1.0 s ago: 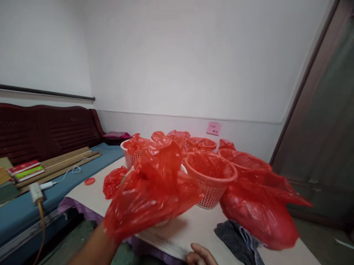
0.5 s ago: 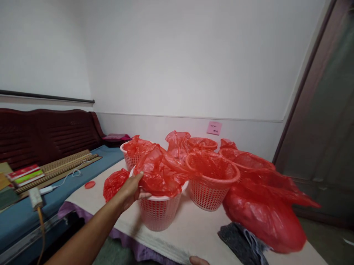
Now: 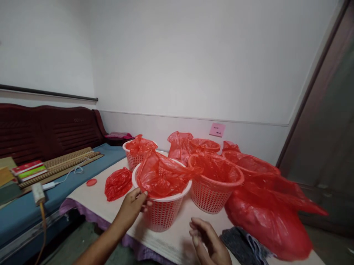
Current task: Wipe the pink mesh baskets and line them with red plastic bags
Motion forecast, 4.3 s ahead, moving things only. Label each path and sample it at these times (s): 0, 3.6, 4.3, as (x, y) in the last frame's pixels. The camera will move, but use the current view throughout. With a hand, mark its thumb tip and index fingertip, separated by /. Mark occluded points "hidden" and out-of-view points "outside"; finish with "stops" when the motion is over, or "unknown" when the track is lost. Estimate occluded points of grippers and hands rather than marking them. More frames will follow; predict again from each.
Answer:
red plastic bag: (163, 177) (152, 205) (162, 194)
pale pink mesh basket: (161, 200) (165, 204) (164, 218)
right hand: (194, 235)/(193, 220) (180, 231)/(176, 239) (205, 217)/(195, 203)

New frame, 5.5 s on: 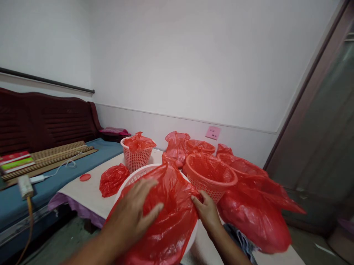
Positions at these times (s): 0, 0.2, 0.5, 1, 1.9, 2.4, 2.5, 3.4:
red plastic bag: (160, 213) (159, 210) (154, 208) (155, 210) (157, 211) (154, 214) (154, 214) (158, 213)
left hand: (156, 204)/(157, 184) (149, 177)/(148, 170) (140, 175)/(141, 174) (150, 173)/(146, 172) (144, 175)/(139, 178) (140, 175)/(136, 180) (139, 174)/(137, 181) (145, 171)/(142, 175)
right hand: (192, 194)/(191, 194) (194, 196)/(194, 192) (195, 196)/(194, 190) (195, 193)/(194, 187) (195, 183)/(196, 189) (190, 187)/(194, 192) (195, 183)/(196, 187) (193, 175)/(192, 179)

